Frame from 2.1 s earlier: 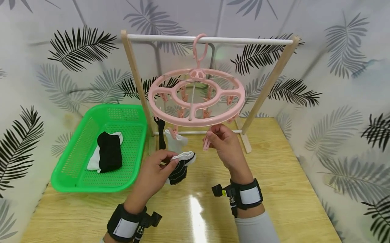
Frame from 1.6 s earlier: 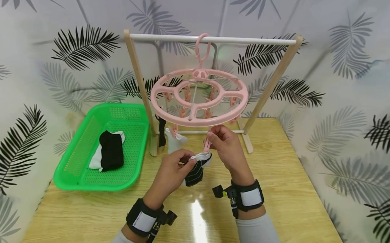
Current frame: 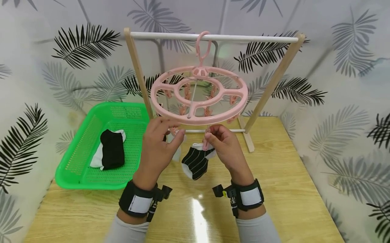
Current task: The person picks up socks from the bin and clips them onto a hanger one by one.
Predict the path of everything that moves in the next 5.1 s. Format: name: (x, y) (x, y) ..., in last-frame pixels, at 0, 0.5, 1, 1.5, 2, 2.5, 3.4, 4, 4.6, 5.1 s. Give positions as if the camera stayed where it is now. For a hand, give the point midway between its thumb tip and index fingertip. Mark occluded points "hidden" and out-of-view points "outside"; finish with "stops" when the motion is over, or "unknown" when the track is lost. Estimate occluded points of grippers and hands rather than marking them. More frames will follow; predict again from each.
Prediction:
black pinstriped sock with white toe: (197, 161) (199, 160) (200, 158) (202, 154) (205, 146) (190, 142) stops
left hand: (186, 128) (189, 119) (190, 119) (190, 119) (187, 121) (182, 119) (176, 116) (175, 114) (175, 112) (141, 111)
right hand: (206, 132) (206, 132) (207, 131) (206, 130) (209, 131) (229, 128) (222, 121) (220, 125) stops

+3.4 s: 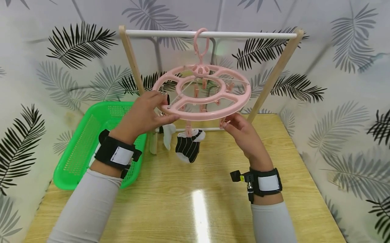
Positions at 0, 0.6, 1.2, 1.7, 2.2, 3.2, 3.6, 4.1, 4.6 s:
plain black sock: (110, 150) (110, 150) (110, 150) (110, 150) (113, 150) (117, 148) (117, 146) (119, 145) (127, 142)
left hand: (174, 115) (174, 113) (174, 111) (139, 111) (120, 131) (115, 132) (112, 132) (121, 130) (126, 131)
right hand: (221, 120) (219, 124) (219, 126) (220, 126) (221, 127) (220, 129) stops

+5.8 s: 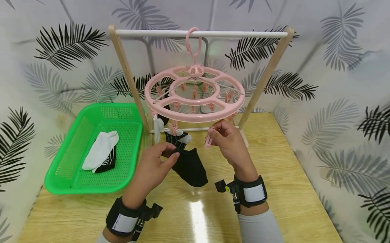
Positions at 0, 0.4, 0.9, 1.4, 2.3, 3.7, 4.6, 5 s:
plain black sock: (190, 167) (197, 157) (201, 157) (201, 158) (199, 158) (179, 148) stops
left hand: (180, 151) (194, 147) (198, 143) (198, 142) (192, 121) (187, 120) (178, 120) (175, 119)
right hand: (209, 130) (208, 131) (205, 131) (204, 132) (201, 135) (205, 135) (216, 122) (215, 127)

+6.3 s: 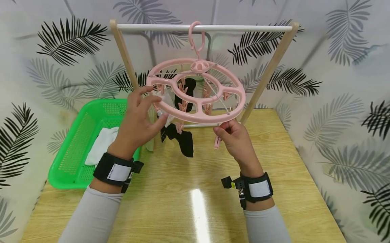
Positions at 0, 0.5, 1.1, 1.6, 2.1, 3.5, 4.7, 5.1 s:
plain white sock: (101, 144) (101, 144) (110, 140) (114, 152) (115, 149) (191, 169) (197, 160) (195, 160)
left hand: (166, 109) (128, 119) (119, 139) (119, 144) (122, 135) (192, 157) (199, 144) (192, 140)
right hand: (216, 129) (216, 130) (214, 130) (214, 130) (214, 130) (205, 134) (202, 136) (201, 136)

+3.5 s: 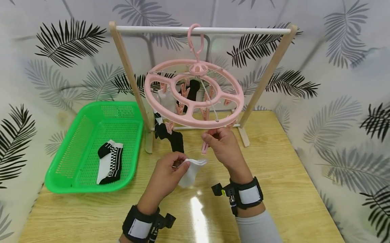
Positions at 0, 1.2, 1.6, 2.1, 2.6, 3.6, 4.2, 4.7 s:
plain white sock: (190, 171) (197, 163) (195, 162) (195, 160) (192, 157) (200, 146) (183, 147) (183, 147)
left hand: (191, 159) (198, 146) (191, 142) (188, 120) (186, 119) (182, 120) (176, 120) (171, 118)
right hand: (204, 136) (201, 137) (200, 138) (201, 138) (202, 136) (205, 134) (232, 125) (219, 123)

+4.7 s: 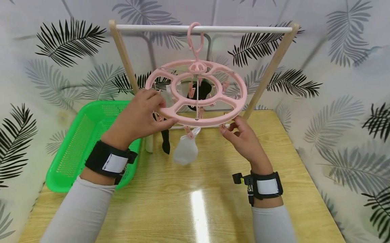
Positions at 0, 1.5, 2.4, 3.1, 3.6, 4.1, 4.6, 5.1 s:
white and black checkered sock: (112, 161) (112, 161) hidden (121, 159) (134, 162) (179, 180) (189, 171) (200, 169)
left hand: (172, 117) (143, 108) unknown
right hand: (220, 122) (218, 131) (217, 133) (215, 134) (214, 134) (212, 136) (209, 136) (208, 137)

